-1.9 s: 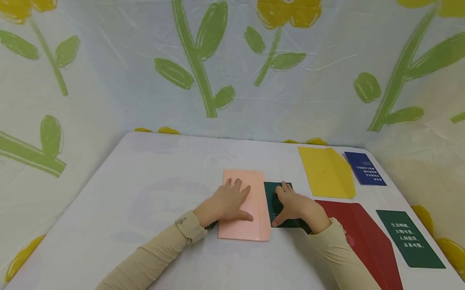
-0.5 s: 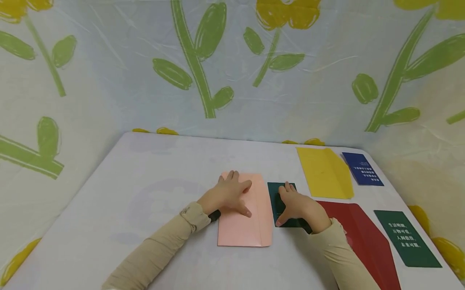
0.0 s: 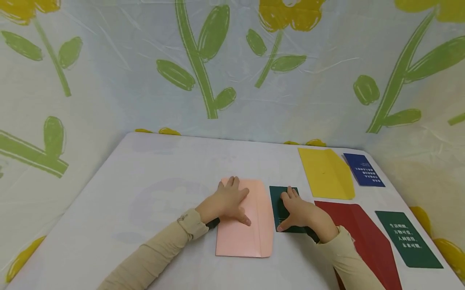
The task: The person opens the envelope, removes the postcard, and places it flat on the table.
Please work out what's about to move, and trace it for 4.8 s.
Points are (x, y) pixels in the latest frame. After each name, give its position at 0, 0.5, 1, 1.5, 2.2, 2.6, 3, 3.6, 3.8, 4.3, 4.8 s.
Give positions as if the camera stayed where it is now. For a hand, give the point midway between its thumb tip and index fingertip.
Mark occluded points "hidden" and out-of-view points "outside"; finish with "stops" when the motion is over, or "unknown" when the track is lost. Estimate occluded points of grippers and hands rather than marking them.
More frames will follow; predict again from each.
pink envelope: (243, 217) (240, 224) (241, 231) (242, 231) (242, 227) (241, 218) hidden hidden hidden hidden (241, 191)
dark green postcard: (288, 209) (289, 217) (291, 225) (291, 226) (292, 227) (291, 226) (291, 226) (289, 221) (288, 217) (285, 205) (282, 192)
left hand: (251, 209) (247, 215) (246, 222) (248, 220) (254, 238) (255, 230) unknown
right hand: (281, 214) (281, 221) (283, 230) (283, 231) (283, 232) (283, 231) (282, 231) (281, 225) (280, 222) (277, 210) (275, 196)

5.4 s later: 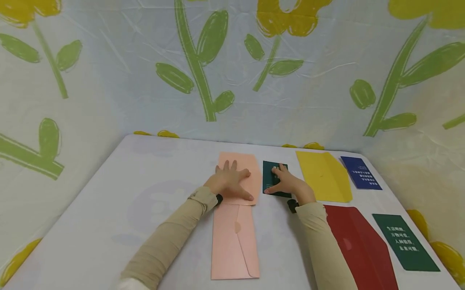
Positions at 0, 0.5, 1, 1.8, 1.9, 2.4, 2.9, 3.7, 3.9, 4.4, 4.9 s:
pink envelope: (238, 179) (230, 170) (216, 165) (185, 168) (181, 169) (164, 174) (143, 185) (118, 204) (114, 211) (99, 230) (87, 241)
dark green postcard: (276, 179) (275, 175) (268, 171) (245, 166) (242, 165) (223, 166) (203, 172) (182, 190) (176, 198) (161, 226) (150, 245)
left hand: (253, 186) (245, 177) (229, 171) (199, 176) (195, 177) (178, 181) (157, 188) (137, 212) (133, 219) (115, 240) (104, 249)
right hand: (270, 180) (270, 177) (263, 171) (240, 166) (237, 165) (218, 167) (196, 174) (173, 194) (166, 203) (147, 233) (135, 253)

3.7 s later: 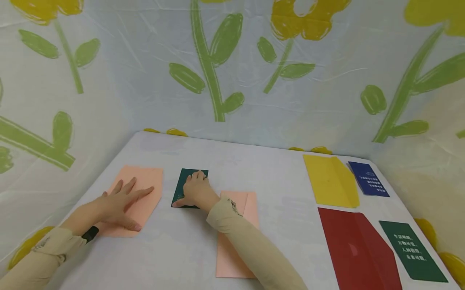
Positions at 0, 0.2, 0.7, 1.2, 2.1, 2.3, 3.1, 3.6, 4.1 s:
pink envelope: (129, 200) (125, 206) (111, 224) (99, 234) (102, 233) (102, 233) (95, 232) stops
dark green postcard: (190, 188) (184, 196) (169, 223) (158, 241) (156, 239) stops
pink envelope: (234, 237) (234, 237) (234, 237) (234, 237) (234, 237) (234, 237) (234, 237) (234, 237) (245, 234)
left hand: (146, 208) (142, 214) (125, 235) (115, 243) (118, 240) (123, 236) (214, 196) (240, 218) (247, 235)
right hand: (181, 192) (174, 200) (156, 229) (144, 248) (142, 248) (145, 243) (213, 203) (258, 204) (251, 236)

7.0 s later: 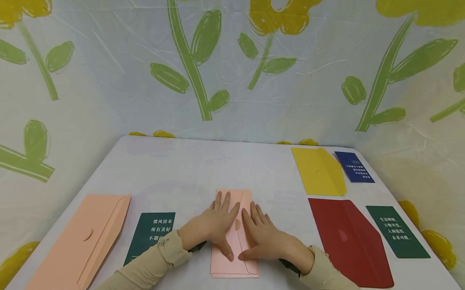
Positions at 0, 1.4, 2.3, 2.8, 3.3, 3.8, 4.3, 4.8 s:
left hand: (238, 231) (238, 231) (238, 231) (241, 232) (252, 227) (255, 222) (254, 217) (251, 221)
right hand: (241, 233) (259, 235) (260, 235) (260, 235) (260, 235) (258, 230) unknown

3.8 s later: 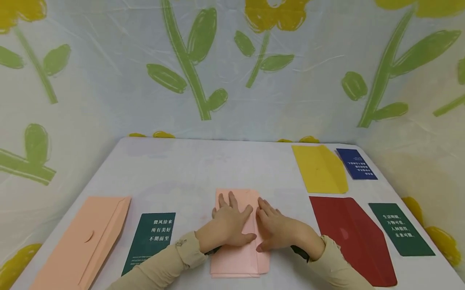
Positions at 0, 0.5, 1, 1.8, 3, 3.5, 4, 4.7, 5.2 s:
dark green postcard: hidden hidden hidden (253, 232) (260, 230) (262, 231) stops

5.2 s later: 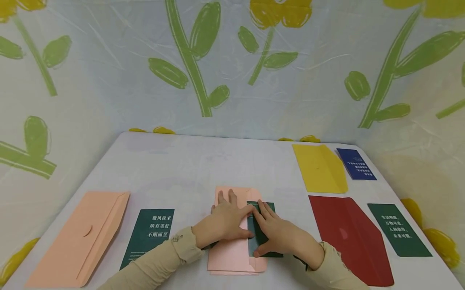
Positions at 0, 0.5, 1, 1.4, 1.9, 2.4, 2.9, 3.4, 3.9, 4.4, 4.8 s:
pink envelope: (237, 229) (237, 228) (238, 228) (239, 228) (239, 232) (239, 230) (241, 215) (239, 198) (239, 188) hidden hidden
dark green postcard: (264, 229) (274, 228) (284, 229) (290, 229) (291, 231) (291, 230) (289, 214) (284, 199) (280, 189) (278, 182) (276, 174)
left hand: (254, 224) (253, 224) (257, 223) (258, 230) (260, 243) (259, 251) (260, 233) (258, 213) (258, 201) unknown
right hand: (253, 232) (265, 232) (275, 232) (281, 234) (280, 244) (279, 249) (277, 230) (273, 213) (270, 200) (268, 191) (266, 183)

